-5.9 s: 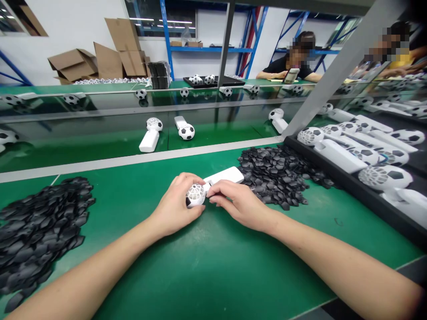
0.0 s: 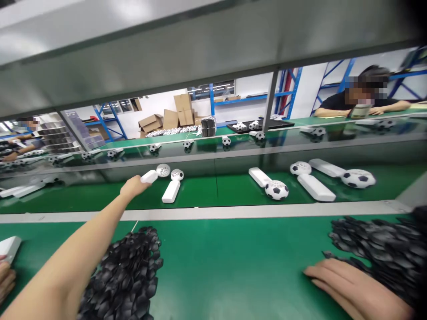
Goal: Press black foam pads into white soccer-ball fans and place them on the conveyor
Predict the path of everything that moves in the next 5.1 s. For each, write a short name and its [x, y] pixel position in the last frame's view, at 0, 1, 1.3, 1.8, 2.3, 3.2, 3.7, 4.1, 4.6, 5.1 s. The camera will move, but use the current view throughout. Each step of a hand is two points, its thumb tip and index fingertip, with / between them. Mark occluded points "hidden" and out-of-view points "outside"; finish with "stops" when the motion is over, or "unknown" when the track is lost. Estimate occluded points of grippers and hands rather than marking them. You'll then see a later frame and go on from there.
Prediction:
white soccer-ball fan: [155, 174] [300, 319] [276, 295] [278, 301] [282, 300] [271, 277] [272, 273] [274, 277] [272, 275] [278, 278]
black foam pad: hidden [339, 300] [347, 294] outside outside [286, 306] [282, 300] [284, 306] [284, 309] [289, 312]
black foam pad: hidden hidden hidden hidden hidden hidden [340, 316] outside outside outside
left hand: [151, 183]/[144, 184] outside/[305, 271] outside/[289, 254] outside/[289, 258] outside/[293, 262] [271, 290]/[302, 271] [272, 299]/[298, 263] outside/[297, 263] outside/[295, 264] outside/[301, 275]

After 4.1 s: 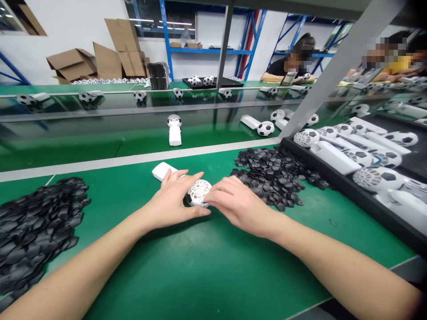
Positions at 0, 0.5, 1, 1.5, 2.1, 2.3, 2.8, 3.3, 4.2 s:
white soccer-ball fan: [185, 185] [184, 184] [186, 184] [185, 183] [191, 185] [196, 183] [199, 184] stops
black foam pad: [205, 200] [199, 203] [202, 202] [199, 202] [198, 205] [192, 205] stops
black foam pad: hidden hidden hidden hidden hidden hidden [222, 175] [212, 193] [212, 194]
left hand: [209, 213]/[204, 175] [210, 211]/[203, 176] [207, 207]/[204, 181] [207, 205]/[205, 183] [208, 210]/[206, 181] [206, 211]/[210, 186] [203, 214]/[211, 185] [203, 214]/[211, 185] [200, 213]/[211, 186]
right hand: [212, 200]/[206, 204] [207, 202]/[199, 205] [206, 202]/[199, 179] [205, 203]/[203, 183] [236, 170]/[233, 170] [235, 169]/[232, 171] [225, 176]/[221, 175] [217, 193]/[212, 196] [218, 193]/[210, 193]

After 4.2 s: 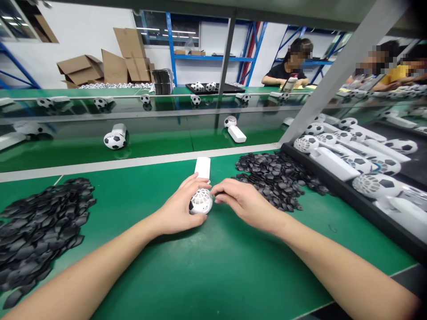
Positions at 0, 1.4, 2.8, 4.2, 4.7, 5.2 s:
black foam pad: [213, 196] [206, 208] [184, 196] stops
left hand: [201, 216]/[212, 189] [208, 214]/[214, 192] [194, 201]/[201, 182] [193, 203]/[201, 181] [194, 202]/[201, 181] [198, 199]/[202, 182]
right hand: [219, 196]/[211, 196] [209, 209]/[216, 209] [239, 175]/[228, 177] [206, 190]/[202, 191] [203, 194]/[202, 197] [199, 194]/[202, 196]

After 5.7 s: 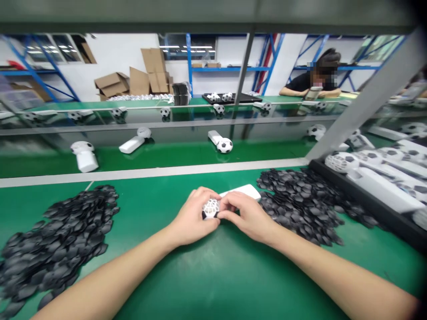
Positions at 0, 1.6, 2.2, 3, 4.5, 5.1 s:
white soccer-ball fan: [223, 201] [261, 157] stops
white soccer-ball fan: [136, 140] [158, 136] [202, 184] [210, 196] [218, 232] [216, 214]
black foam pad: hidden hidden hidden hidden [222, 222] [209, 222]
left hand: [216, 220]/[223, 204] [156, 145]/[148, 143] [189, 195]/[180, 182] [226, 192]/[213, 169] [227, 225]/[221, 198] [204, 213]/[223, 199]
right hand: [218, 213]/[225, 215] [266, 216]/[259, 210] [269, 202]/[261, 203] [254, 214]/[243, 207] [227, 225]/[227, 202] [260, 198]/[256, 200]

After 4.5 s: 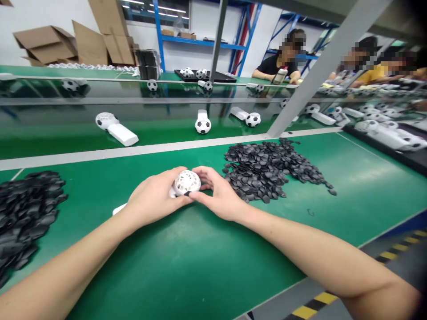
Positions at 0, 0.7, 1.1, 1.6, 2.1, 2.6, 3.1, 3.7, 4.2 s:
white soccer-ball fan: [167, 193] [169, 182] [171, 182] [169, 182] [172, 180] [176, 179] [187, 175] stops
black foam pad: [187, 193] [177, 196] [180, 195] [180, 195] [180, 195] hidden hidden hidden hidden
black foam pad: hidden hidden [211, 178] [195, 196] [194, 194] [191, 197] [179, 196] stops
black foam pad: hidden hidden hidden hidden hidden hidden [206, 181] [193, 199] [192, 197]
left hand: [194, 196]/[189, 173] [171, 188]/[191, 173] [189, 204]/[192, 171] [202, 202]/[193, 174] [198, 196]/[193, 176] [201, 201]/[194, 174] [189, 204]/[201, 180] [196, 205]/[199, 176] [197, 201]/[199, 177]
right hand: [193, 195]/[193, 174] [226, 170]/[224, 172] [213, 177]/[210, 178] [198, 195]/[201, 197] [194, 197]/[195, 178] [223, 165]/[221, 167] [209, 181]/[208, 179] [197, 200]/[195, 204] [194, 196]/[198, 191]

